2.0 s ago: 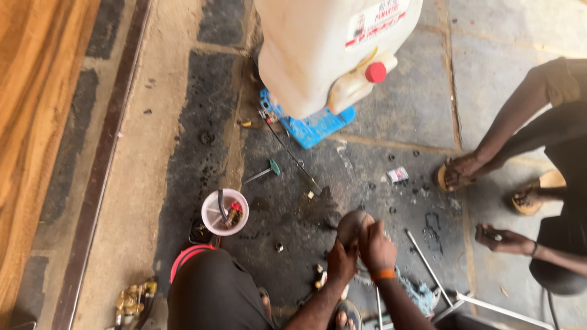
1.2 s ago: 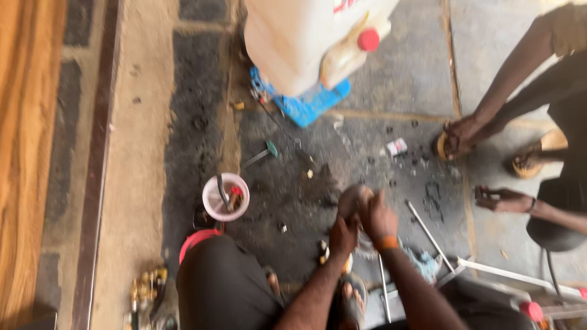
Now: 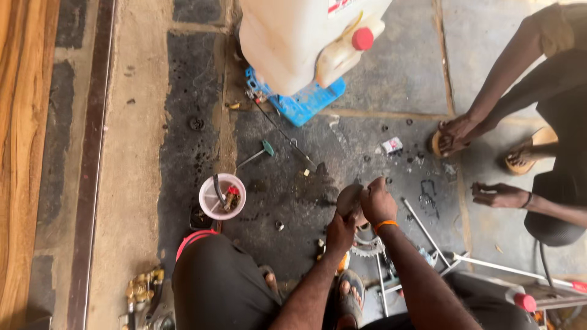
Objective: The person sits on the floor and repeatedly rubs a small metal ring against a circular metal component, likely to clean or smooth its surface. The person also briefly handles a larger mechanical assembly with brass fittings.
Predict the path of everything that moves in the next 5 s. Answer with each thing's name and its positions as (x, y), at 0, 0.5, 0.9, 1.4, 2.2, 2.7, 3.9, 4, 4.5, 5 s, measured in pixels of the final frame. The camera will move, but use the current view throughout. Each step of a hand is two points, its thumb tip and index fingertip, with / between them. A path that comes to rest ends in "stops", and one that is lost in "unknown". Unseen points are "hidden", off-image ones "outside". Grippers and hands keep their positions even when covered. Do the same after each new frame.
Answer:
small metal ring: (365, 192) (361, 193) (366, 189) (363, 220) (367, 193) (362, 223) (443, 305) (443, 302) (382, 230) (362, 208)
left hand: (354, 218)/(349, 219) (354, 208)/(345, 202) (354, 210)/(348, 207) (360, 213)/(349, 206) (357, 213)/(347, 209) (359, 215)/(353, 206) (351, 209)/(343, 209) (351, 210)/(343, 207) (352, 213)/(346, 212) (356, 206)/(344, 198)
right hand: (366, 190)/(376, 186) (360, 194)/(368, 188) (365, 189)/(377, 187) (366, 184)/(375, 181) (367, 190)/(379, 185) (361, 214)/(375, 212) (440, 305)/(429, 277) (438, 304)/(432, 277) (375, 229)/(380, 222) (359, 207)/(368, 203)

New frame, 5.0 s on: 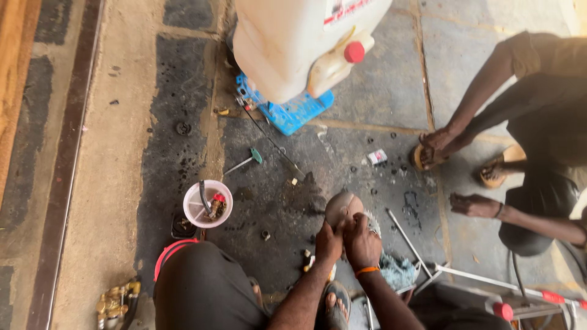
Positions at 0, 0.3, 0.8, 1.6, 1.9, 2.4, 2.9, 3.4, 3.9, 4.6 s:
round brown abrasive disc: (344, 211) (347, 212) (340, 215) (340, 205) (347, 215) (350, 212) (349, 216) (346, 223) (349, 213) (351, 219)
small metal ring: (349, 220) (352, 223) (351, 206) (350, 199) (356, 210) (355, 219) (363, 204) (350, 226) (358, 212) (360, 217)
left hand: (344, 219)/(332, 211) (346, 221)/(335, 213) (344, 226)/(341, 234) (344, 214)/(335, 209) (348, 227)/(341, 224) (348, 225)/(340, 223) (351, 230)/(342, 227) (349, 232)/(338, 223) (352, 225)/(347, 231) (354, 227)/(343, 221)
right hand: (347, 219)/(356, 215) (347, 219)/(353, 206) (352, 208)/(359, 200) (349, 209)/(363, 191) (354, 218)/(369, 207) (349, 228)/(365, 218) (359, 211)/(368, 207) (357, 199)/(367, 192) (357, 206)/(368, 205) (360, 218)/(366, 210)

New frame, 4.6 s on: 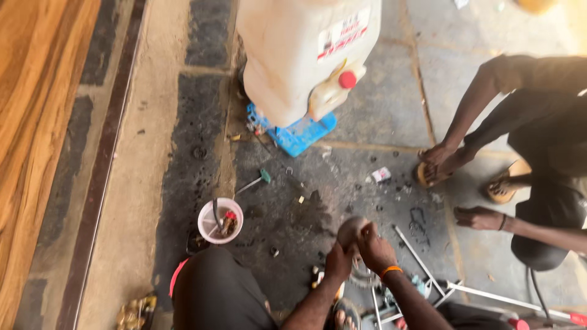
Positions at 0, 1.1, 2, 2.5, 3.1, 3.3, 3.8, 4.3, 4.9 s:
round brown abrasive disc: (353, 235) (366, 244) stops
small metal ring: (361, 233) outside outside outside outside outside (393, 326) outside outside
left hand: (356, 242)/(346, 237) (317, 241)/(289, 209) (261, 298)/(202, 271) outside outside outside/(397, 325) outside/(390, 316) outside outside
right hand: (362, 234)/(368, 226) outside/(468, 319) outside/(467, 315) outside outside/(477, 319) (458, 327)/(512, 307) (449, 317)/(491, 315) outside/(472, 325) outside/(407, 323)

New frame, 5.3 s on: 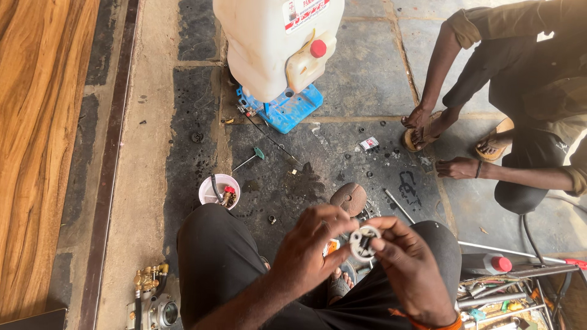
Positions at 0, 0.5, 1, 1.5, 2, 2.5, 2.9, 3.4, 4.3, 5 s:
round brown abrasive disc: (349, 200) (349, 200) (347, 196) (350, 171) (340, 171) (340, 177) (343, 182) (327, 171) (299, 171) (300, 167)
small metal ring: (365, 243) (394, 196) hidden hidden hidden hidden hidden (369, 194) (360, 191) (361, 188)
toothed metal sprocket: (358, 221) (358, 221) (358, 221) (358, 221) (358, 221) (358, 221) (358, 221) (358, 221) (357, 216) (334, 203)
left hand: (353, 248)/(352, 220) (339, 186)/(330, 182) (332, 170)/(323, 168) (320, 163)/(313, 163) (318, 158)/(311, 157) (312, 153)/(306, 154) (317, 156)/(311, 157) (294, 149)/(323, 156) (297, 161)/(298, 166) (297, 160)/(303, 168)
right hand: (379, 237)/(370, 226) (404, 187)/(394, 184) (362, 184)/(367, 181) (361, 161)/(363, 161) (347, 175)/(351, 173) (353, 179)/(357, 178) (357, 181)/(361, 180) (359, 174)/(358, 176) (364, 179)/(359, 190) (354, 207)/(359, 211)

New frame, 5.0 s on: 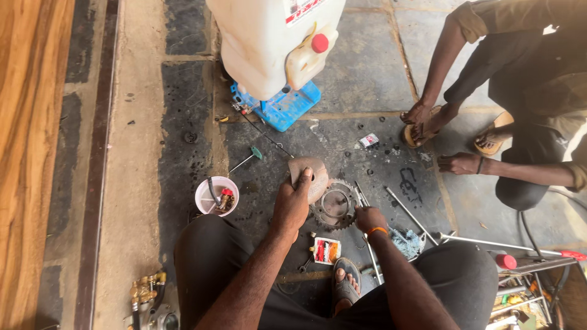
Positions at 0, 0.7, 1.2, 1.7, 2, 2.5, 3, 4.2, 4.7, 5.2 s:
round brown abrasive disc: (308, 179) (322, 187) (315, 193) (315, 195) (312, 193) (314, 192) (315, 186) (315, 191) (317, 192) (317, 187)
small metal ring: (370, 199) (375, 198) (371, 195) (361, 199) (347, 193) (319, 186) (320, 179) stops
left hand: (307, 173)/(311, 179) (320, 195)/(313, 186) (320, 204)/(305, 208) (318, 199)/(282, 189) (319, 200)/(299, 198) (320, 196)/(313, 202) (320, 197)/(318, 200) (321, 203)/(318, 208) (323, 197)/(320, 205) (323, 204)/(318, 211)
right hand: (357, 211)/(361, 214) (372, 205)/(374, 194) (375, 193)/(370, 186) (361, 193)/(359, 188) (350, 187)/(344, 190) (318, 184)/(323, 176) (320, 178)/(329, 175) (323, 186)/(330, 179) stops

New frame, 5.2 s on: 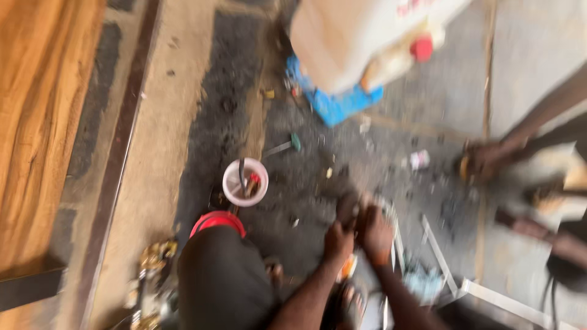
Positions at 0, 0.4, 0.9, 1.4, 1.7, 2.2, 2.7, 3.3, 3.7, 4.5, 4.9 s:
round brown abrasive disc: (350, 210) (353, 222) (352, 217) (354, 216) (353, 231) (353, 218) (355, 216) (360, 206) (355, 213) (358, 211) (355, 221)
small metal ring: (362, 210) (356, 235) (364, 206) (358, 229) (357, 245) (367, 208) (359, 228) (365, 217) (367, 208) (367, 208) (362, 223)
left hand: (353, 232)/(343, 234) (354, 226)/(343, 225) (355, 231)/(350, 233) (357, 226)/(346, 223) (350, 241)/(340, 237) (356, 233)/(348, 234) (356, 223)/(344, 221) (355, 221)/(345, 219) (358, 221)/(348, 224) (358, 227)/(348, 228) (357, 230)/(348, 228)
right hand: (358, 220)/(370, 212) (356, 222)/(370, 211) (362, 206)/(371, 197) (356, 228)/(366, 215) (362, 212)/(376, 194) (365, 207)/(377, 203) (358, 219)/(371, 207) (362, 200)/(379, 190) (363, 217)/(367, 201) (366, 213)/(374, 207) (364, 218)/(370, 208)

